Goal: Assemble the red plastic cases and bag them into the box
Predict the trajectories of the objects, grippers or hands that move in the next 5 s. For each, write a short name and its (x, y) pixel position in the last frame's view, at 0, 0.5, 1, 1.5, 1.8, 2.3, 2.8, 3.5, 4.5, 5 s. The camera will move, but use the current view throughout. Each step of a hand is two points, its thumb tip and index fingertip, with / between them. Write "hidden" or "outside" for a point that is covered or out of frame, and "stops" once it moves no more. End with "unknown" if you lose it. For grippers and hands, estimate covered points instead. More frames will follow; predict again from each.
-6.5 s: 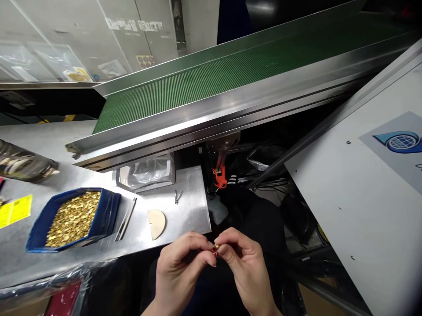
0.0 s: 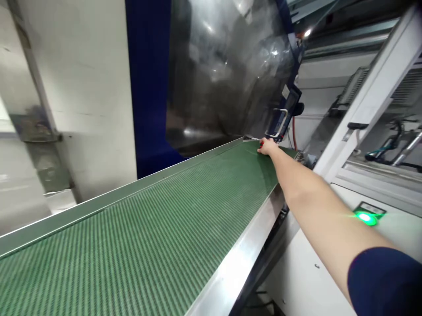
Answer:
red plastic case with black trim: (261, 145) (239, 204) hidden hidden hidden hidden hidden hidden hidden hidden
right hand: (239, 150)/(243, 146) (263, 220)/(243, 190) unknown

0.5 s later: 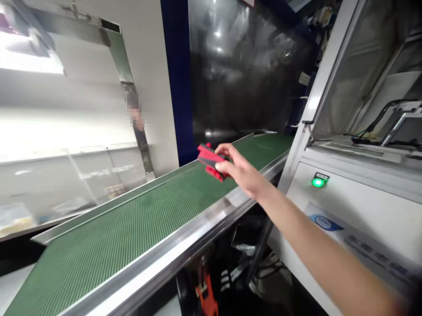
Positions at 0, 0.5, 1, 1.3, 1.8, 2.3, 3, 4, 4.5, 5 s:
red plastic case with black trim: (212, 162) outside hidden hidden hidden hidden hidden hidden hidden hidden
right hand: (219, 167)/(215, 159) outside outside outside outside outside outside outside outside outside

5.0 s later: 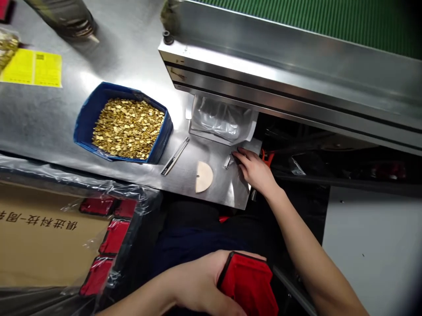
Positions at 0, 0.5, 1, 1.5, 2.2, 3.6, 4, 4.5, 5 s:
red plastic case with black trim: (249, 284) (256, 314) outside outside outside outside outside outside outside
metal nail clipper: (229, 161) (229, 161) (235, 169) (282, 258) (281, 270) (280, 275) (283, 279) (286, 280) (292, 278)
left hand: outside/(263, 261) outside/(275, 308) outside outside outside outside outside outside outside
right hand: (243, 165)/(234, 152) (239, 165)/(230, 155) (240, 178)/(238, 171) (302, 259)/(284, 253) (308, 277)/(282, 255) (300, 278)/(285, 264) (301, 282)/(290, 268) (306, 278)/(297, 268) (314, 285)/(299, 263)

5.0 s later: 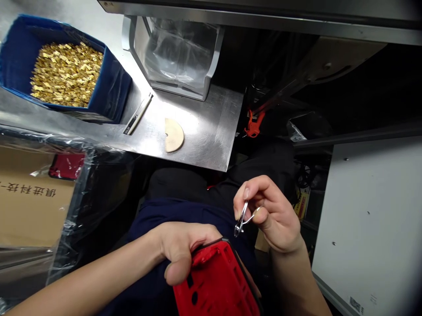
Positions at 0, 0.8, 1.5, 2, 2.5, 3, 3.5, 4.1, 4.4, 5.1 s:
red plastic case with black trim: (216, 282) (215, 282) (215, 280) (214, 282) (214, 281) (212, 279) (211, 278) (211, 276) (213, 268) (212, 239)
metal nail clipper: (242, 219) (236, 228) (235, 226) (233, 227) (250, 210) (231, 221) (231, 221) (260, 204) (235, 169) (239, 164)
left hand: (170, 283)/(238, 300) (177, 286)/(234, 293) (175, 286)/(228, 288) (178, 279)/(237, 292) (170, 294)/(243, 300) outside/(243, 307) outside/(244, 315) outside/(259, 289) outside/(250, 240) (206, 243)/(225, 201)
right hand: (257, 217)/(246, 199) (250, 232)/(238, 213) (247, 229)/(237, 216) (241, 226)/(234, 219) (263, 203)/(253, 192) (245, 223)/(233, 201) (244, 222)/(234, 201) (267, 192)/(251, 183) (239, 173)/(237, 159) (237, 171)/(234, 163)

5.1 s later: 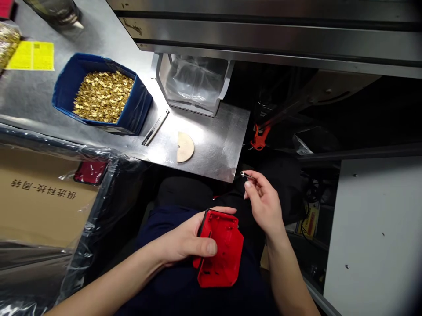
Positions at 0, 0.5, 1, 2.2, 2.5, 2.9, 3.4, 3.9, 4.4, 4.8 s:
red plastic case with black trim: (220, 248) (222, 245) (224, 242) (224, 245) (224, 245) (223, 244) (222, 247) (219, 244) (225, 221) (229, 221)
metal nail clipper: (246, 176) (224, 220) (224, 218) (225, 218) (224, 217) (224, 217) (246, 176) (216, 144) stops
left hand: (216, 251)/(232, 212) (227, 260)/(238, 209) (231, 253)/(236, 207) (225, 247)/(237, 209) (224, 245)/(238, 208) (227, 244)/(242, 208) (225, 249)/(238, 214) (224, 232)/(230, 204) (226, 192)/(232, 197) (225, 188)/(233, 192)
right hand: (244, 183)/(241, 175) (228, 232)/(225, 222) (229, 226)/(221, 220) (234, 229)/(227, 217) (234, 227)/(225, 216) (235, 226)/(225, 213) (245, 182)/(245, 173) (213, 153)/(220, 143) (223, 247)/(223, 244) (230, 235)/(226, 235)

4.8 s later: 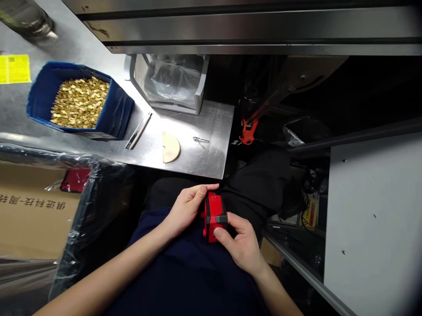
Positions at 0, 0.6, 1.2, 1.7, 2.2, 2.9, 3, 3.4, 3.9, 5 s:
red plastic case with black trim: (215, 218) (215, 219) (213, 218) (212, 216) (207, 200) (213, 212) (214, 209) (219, 203) (210, 216) (174, 208)
beige half-round pad: (171, 147) (171, 147) (171, 147) (171, 147) (171, 147) (171, 147) (171, 147) (171, 147) (171, 147) (196, 196)
left hand: (209, 185)/(220, 189) (216, 201)/(228, 205) (210, 198)/(224, 199) (214, 191)/(223, 196) (203, 183)/(211, 181) (213, 186)/(222, 186) (215, 192)/(221, 184) (224, 235)/(221, 179) (184, 180)/(208, 177) (173, 179)/(189, 183)
right hand: (215, 231)/(212, 231) (212, 229)/(208, 227) (214, 222)/(211, 222) (217, 210)/(211, 206) (210, 213)/(204, 209) (218, 200)/(210, 196) (222, 197)/(213, 194) (238, 189)/(230, 190) (222, 195)/(212, 195) (198, 201)/(196, 194)

